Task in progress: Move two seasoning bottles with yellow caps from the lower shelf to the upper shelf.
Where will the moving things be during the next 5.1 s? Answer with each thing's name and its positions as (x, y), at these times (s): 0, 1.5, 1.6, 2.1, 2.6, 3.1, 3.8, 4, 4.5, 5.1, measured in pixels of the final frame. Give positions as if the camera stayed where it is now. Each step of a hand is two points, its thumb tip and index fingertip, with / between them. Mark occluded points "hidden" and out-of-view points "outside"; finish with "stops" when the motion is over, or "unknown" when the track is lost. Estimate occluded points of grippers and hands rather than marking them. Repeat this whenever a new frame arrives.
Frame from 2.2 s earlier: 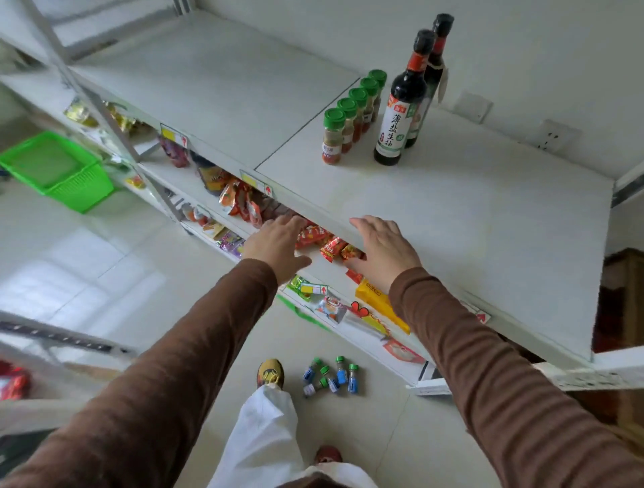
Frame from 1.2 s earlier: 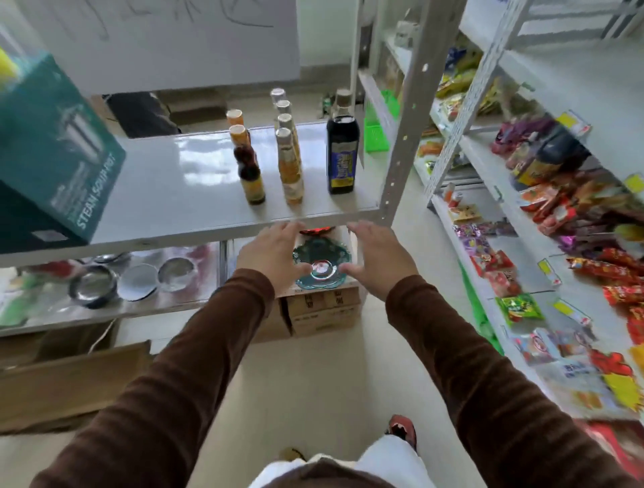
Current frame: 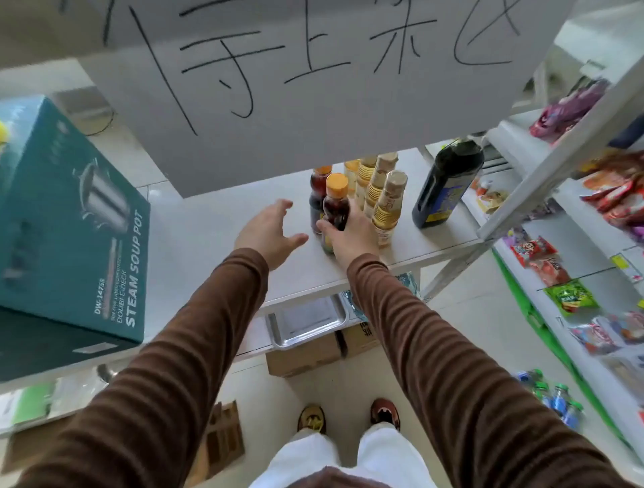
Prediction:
small dark bottle with yellow cap: (334, 213) outside outside outside outside outside outside outside outside outside
small dark bottle with yellow cap: (318, 198) (594, 284) outside outside outside outside outside outside stops
left hand: (306, 235)/(290, 204) (588, 304)/(576, 275) outside outside outside outside outside outside outside outside
right hand: (319, 220)/(338, 204) (621, 319)/outside outside outside outside outside outside outside outside outside

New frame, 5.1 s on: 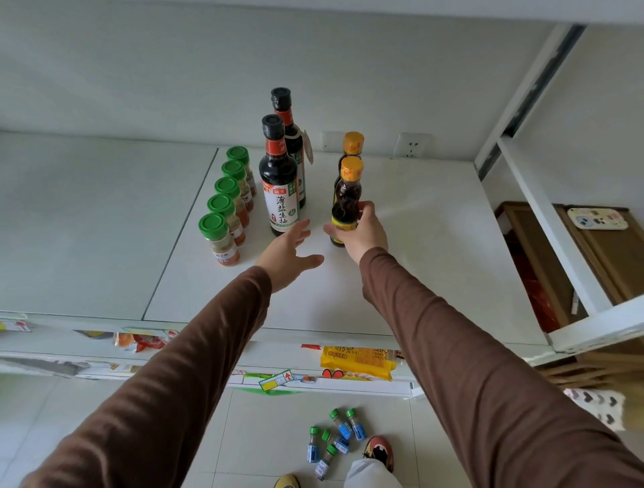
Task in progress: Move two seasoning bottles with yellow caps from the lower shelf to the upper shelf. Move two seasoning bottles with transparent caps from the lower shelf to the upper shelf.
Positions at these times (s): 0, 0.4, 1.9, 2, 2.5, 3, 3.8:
left hand: (323, 260)/(306, 222) (321, 285)/(310, 244) unknown
right hand: (325, 226)/(353, 213) (342, 277)/(359, 249) unknown

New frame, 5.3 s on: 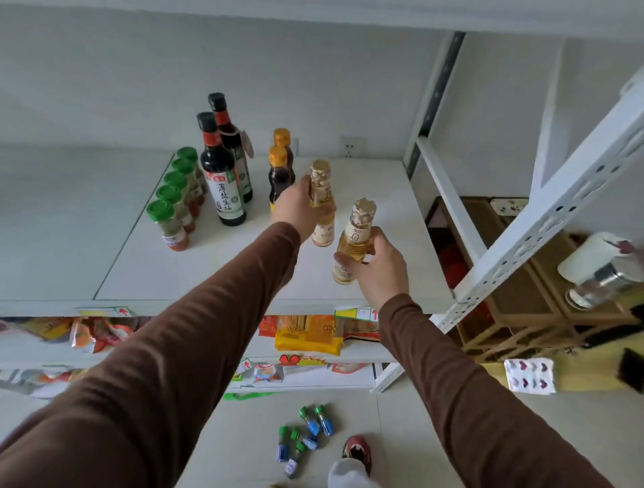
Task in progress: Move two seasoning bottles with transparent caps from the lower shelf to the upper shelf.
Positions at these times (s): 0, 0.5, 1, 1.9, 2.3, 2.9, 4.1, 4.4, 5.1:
amber bottle with transparent cap: (353, 241) (359, 194) (352, 188) (328, 172) (327, 173) (324, 167) stops
amber bottle with transparent cap: (322, 203) (331, 155) (325, 152) (323, 136) stops
left hand: (334, 208)/(317, 192) (338, 157)/(324, 142) (329, 154)/(319, 141) (310, 201)/(300, 174) (315, 215)/(302, 190) (316, 211)/(303, 190) (258, 354)/(240, 318) outside unknown
right hand: (336, 254)/(355, 242) (346, 206)/(360, 196) (340, 199)/(353, 189) (313, 181)/(332, 174) (319, 175)/(328, 171) (317, 168)/(330, 165) (266, 347)/(264, 306) outside unknown

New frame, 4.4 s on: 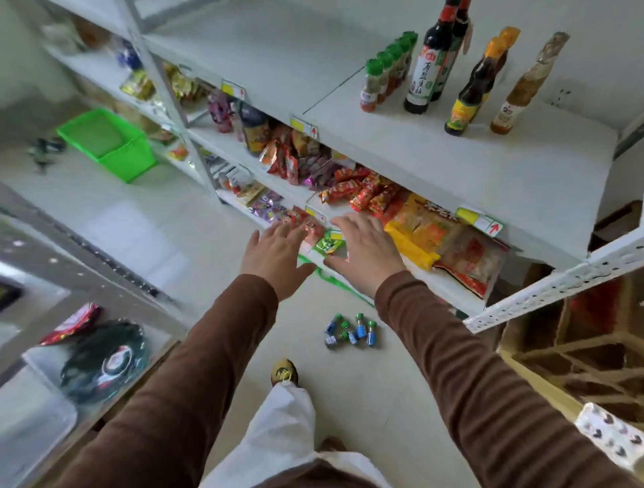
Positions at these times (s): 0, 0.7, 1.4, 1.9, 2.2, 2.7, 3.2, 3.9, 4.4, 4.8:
amber bottle with transparent cap: hidden outside outside outside outside outside (117, 344) (434, 189) (514, 126) (553, 117)
amber bottle with transparent cap: hidden outside outside outside outside outside (3, 340) (373, 169) (478, 94) (532, 84)
left hand: (316, 262)/(307, 227) outside outside unknown
right hand: (324, 256)/(334, 220) outside outside unknown

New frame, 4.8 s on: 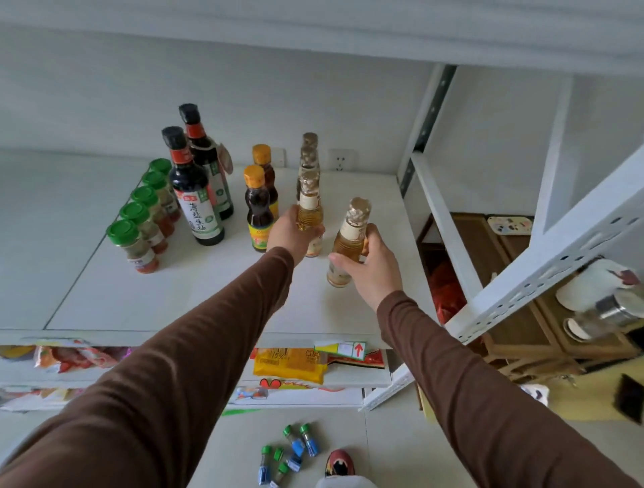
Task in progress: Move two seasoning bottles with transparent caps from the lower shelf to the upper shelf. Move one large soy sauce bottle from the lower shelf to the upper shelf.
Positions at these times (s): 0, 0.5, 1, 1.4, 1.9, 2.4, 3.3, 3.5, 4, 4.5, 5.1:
amber bottle with transparent cap: (348, 242) (343, 236) (330, 231) (308, 220) stops
amber bottle with transparent cap: (310, 213) (309, 202) (307, 186) stops
left hand: (323, 228)/(310, 216) (320, 214)/(303, 203) (303, 246)/(288, 224) (284, 265)/(274, 247) (280, 273)/(271, 255) (283, 272)/(275, 255) (278, 283)/(266, 256) (273, 305)/(261, 267) (213, 475)/(176, 409) outside unknown
right hand: (329, 255)/(351, 240) (328, 246)/(347, 230) (314, 242)/(334, 227) (289, 230)/(315, 216) (296, 223)/(315, 217) (291, 222)/(317, 219) (295, 261)/(325, 242) (293, 300)/(319, 268) (245, 466)/(251, 386) outside unknown

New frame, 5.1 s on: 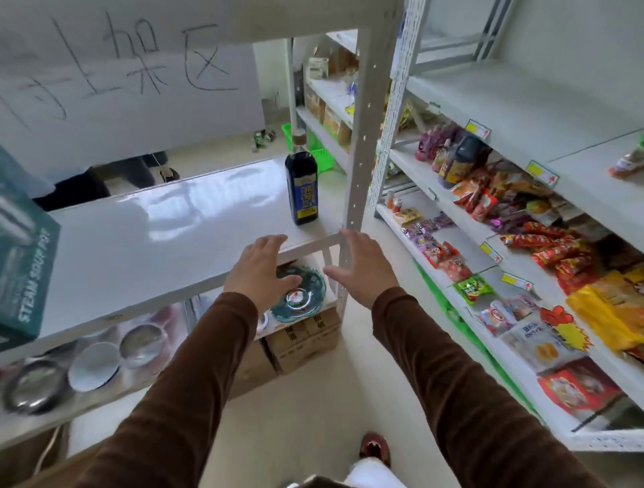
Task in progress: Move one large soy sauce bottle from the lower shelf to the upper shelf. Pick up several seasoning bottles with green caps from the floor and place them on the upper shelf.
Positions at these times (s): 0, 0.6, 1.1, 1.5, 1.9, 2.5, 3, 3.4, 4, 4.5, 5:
large soy sauce bottle with blue label: (303, 182) (302, 180) (299, 187) (355, 219) (546, 278) outside outside outside outside outside outside
left hand: (299, 275)/(284, 234) (295, 215)/(275, 188) (286, 220)/(268, 195) (327, 253)/(322, 221) (484, 299)/(487, 259) outside outside outside outside outside (591, 302)/(593, 281)
right hand: (325, 267)/(340, 231) (296, 197)/(315, 174) (293, 202)/(300, 182) (340, 231)/(358, 211) (517, 282)/(548, 263) outside outside outside outside outside (626, 313)/outside

